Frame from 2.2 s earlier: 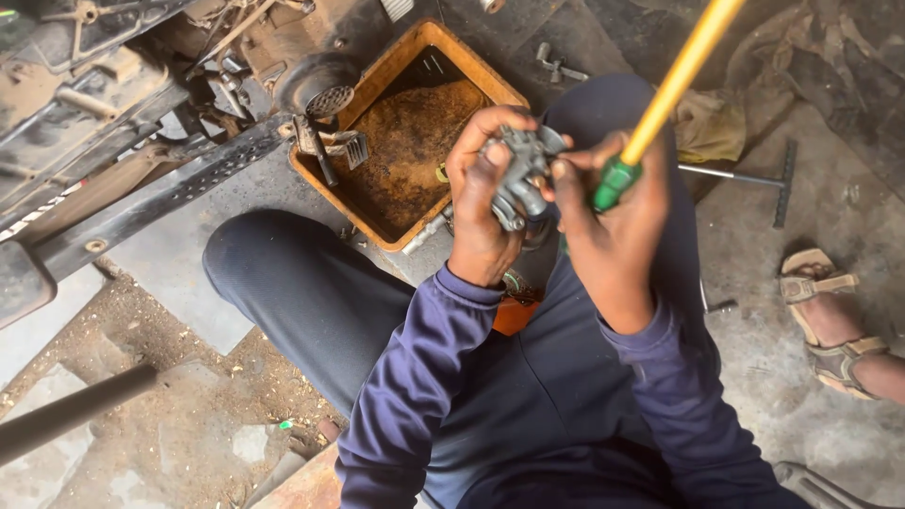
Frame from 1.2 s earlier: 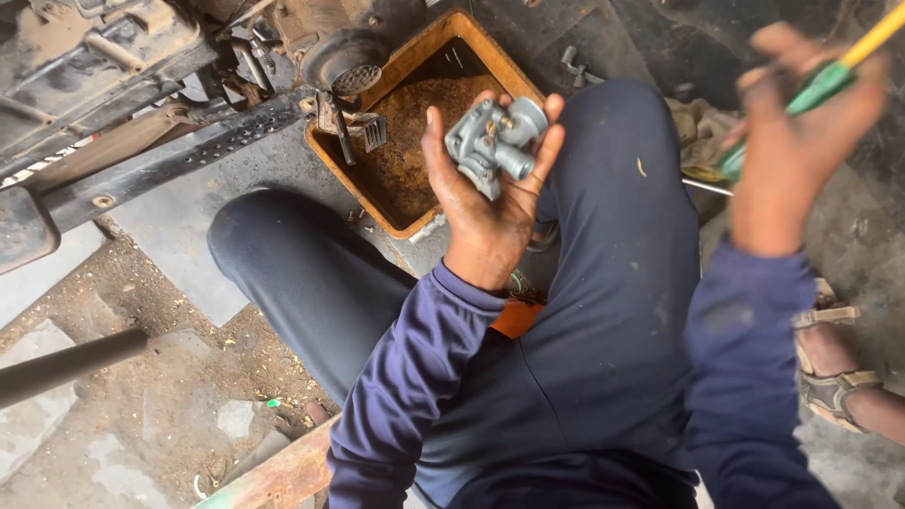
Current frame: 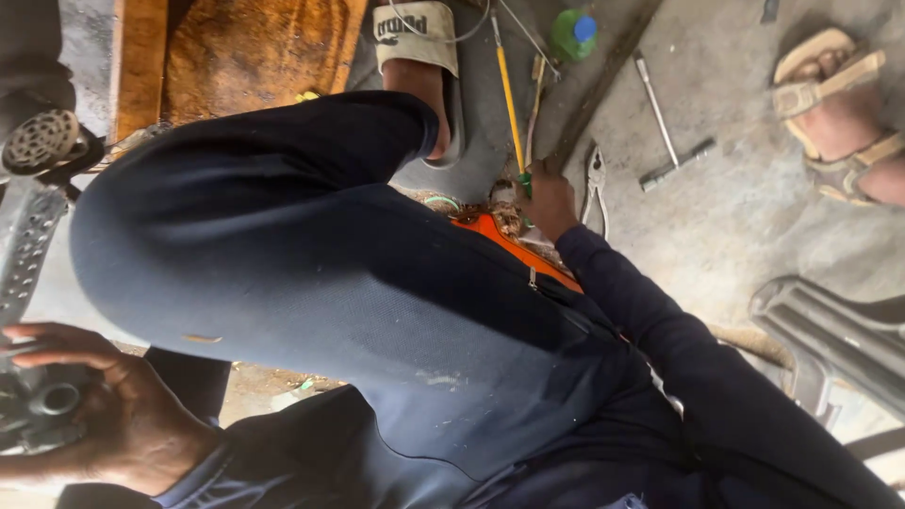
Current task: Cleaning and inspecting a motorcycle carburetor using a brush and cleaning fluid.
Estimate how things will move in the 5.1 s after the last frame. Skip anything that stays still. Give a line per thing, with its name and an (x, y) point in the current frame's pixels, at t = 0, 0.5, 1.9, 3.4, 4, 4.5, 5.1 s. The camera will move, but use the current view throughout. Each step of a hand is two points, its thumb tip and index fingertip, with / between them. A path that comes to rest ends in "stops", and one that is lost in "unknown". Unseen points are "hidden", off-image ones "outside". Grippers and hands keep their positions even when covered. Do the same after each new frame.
grey metal carburetor: (35, 403) outside outside outside outside outside outside
yellow screwdriver with green handle: (511, 116) (490, 133) (490, 133) hidden hidden hidden hidden
worn toothbrush: (534, 110) (535, 109) outside outside outside hidden hidden
left hand: outside/(3, 367) outside outside outside outside outside outside
right hand: (520, 181)/(530, 168) (524, 139)/(531, 133) outside outside outside outside outside

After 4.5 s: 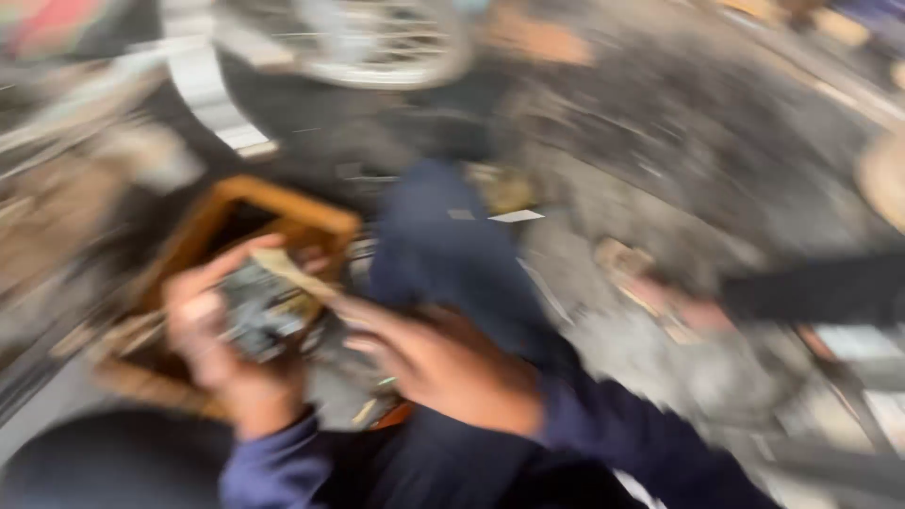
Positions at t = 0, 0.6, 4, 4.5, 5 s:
grey metal carburetor: (266, 307) (259, 236) (69, 392) (34, 414) (36, 433)
worn toothbrush: (322, 291) (369, 264) hidden hidden (324, 254)
left hand: (200, 298)/(242, 263) (211, 236)/(243, 192) outside/(42, 397) outside outside/(0, 415)
right hand: (371, 350)/(342, 288) (397, 323)/(391, 256) unknown

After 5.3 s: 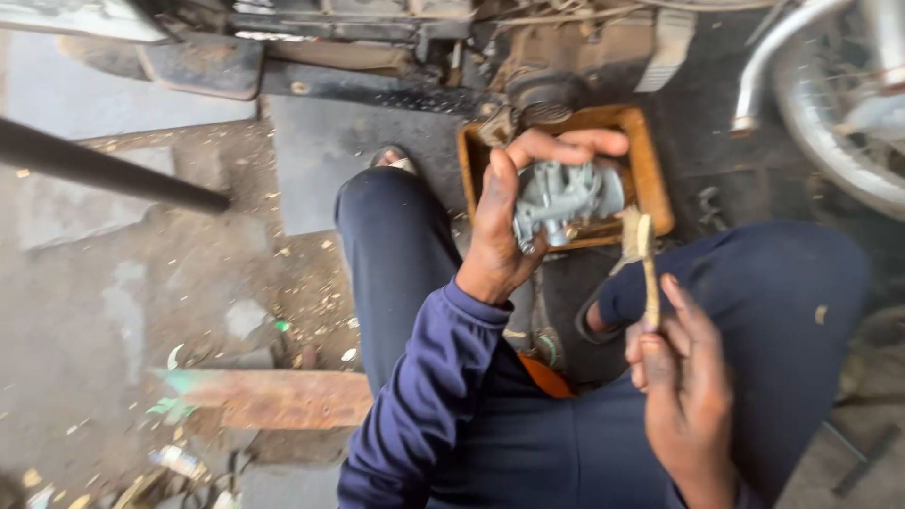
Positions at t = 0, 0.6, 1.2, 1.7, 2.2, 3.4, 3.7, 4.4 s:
grey metal carburetor: (566, 198) (618, 248) (629, 267) (514, 190) (456, 225) (580, 137) (586, 131) (602, 133)
worn toothbrush: (651, 283) (679, 276) (813, 277) (670, 360) (629, 383) stops
green plastic bottle with blue cap: hidden hidden hidden (771, 371) (771, 371) (793, 153) (800, 81) (827, 56)
left hand: (496, 159)/(580, 169) (570, 275)/(670, 171) (603, 207)/(692, 177) (478, 153)/(526, 147) (450, 194)/(461, 202) (545, 91)/(592, 114) (565, 97)/(585, 99) (635, 154)/(597, 94)
right hand: (650, 339)/(671, 284) (745, 271)/(740, 257) (847, 272)/(851, 256) (804, 389)/(800, 380) (654, 417)/(648, 414) unknown

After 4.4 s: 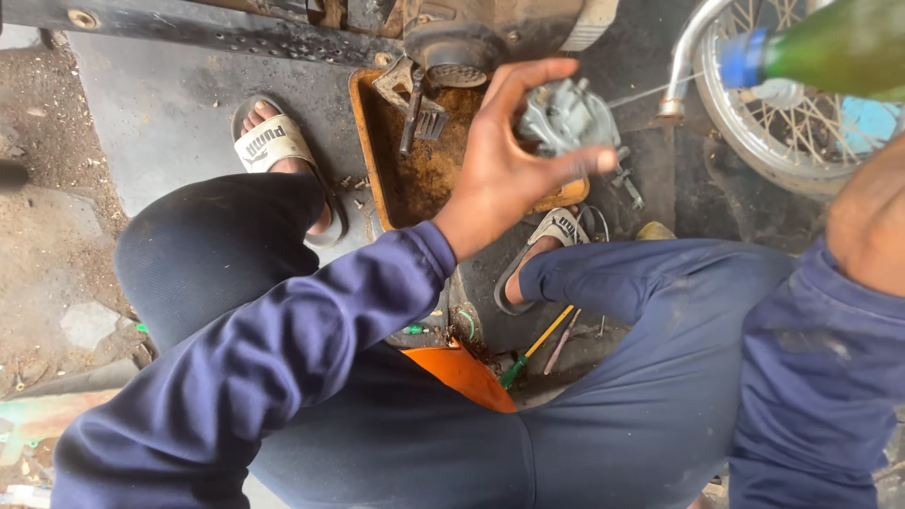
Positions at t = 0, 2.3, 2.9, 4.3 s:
grey metal carburetor: (568, 122) (557, 145) (557, 151) (546, 98)
green plastic bottle with blue cap: (848, 49) (791, 116) (751, 153) (868, 68)
left hand: (608, 156)/(567, 64) (580, 199)/(549, 104) (580, 209)/(552, 111) (547, 149)/(592, 130)
right hand: (897, 184)/(894, 138) (850, 178)/(848, 122) (849, 205)/(813, 134) (839, 85)/(856, 73)

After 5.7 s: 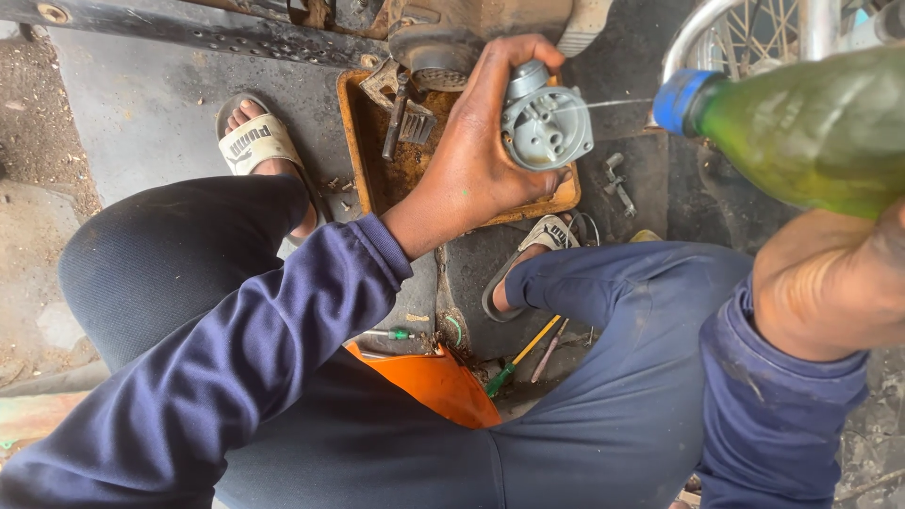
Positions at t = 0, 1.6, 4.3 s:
grey metal carburetor: (544, 120) (535, 113) (576, 58)
green plastic bottle with blue cap: (834, 130) (788, 170) (838, 92)
left hand: (558, 176)/(552, 68) (563, 170)/(534, 61) (572, 107)/(565, 30)
right hand: outside/(900, 134) (795, 251)/(868, 128) (899, 224)/(867, 198)

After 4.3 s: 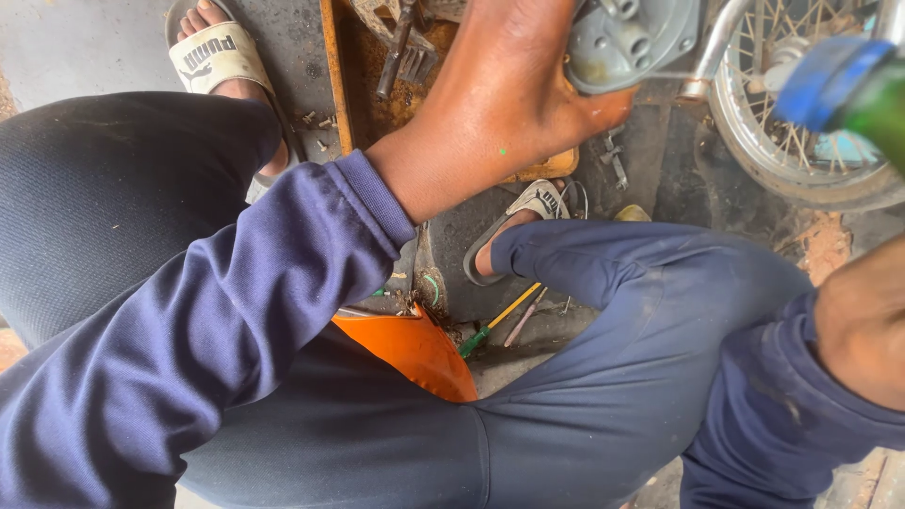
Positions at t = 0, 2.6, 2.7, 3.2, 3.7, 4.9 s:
grey metal carburetor: (631, 31) (569, 54) (570, 54) (584, 70) (598, 83) (554, 73)
green plastic bottle with blue cap: (880, 106) hidden (837, 104) (835, 105) (840, 108) hidden
left hand: (611, 91)/outside (590, 119)/outside (592, 119)/outside (606, 136)/(590, 5) (619, 147)/(603, 19) unknown

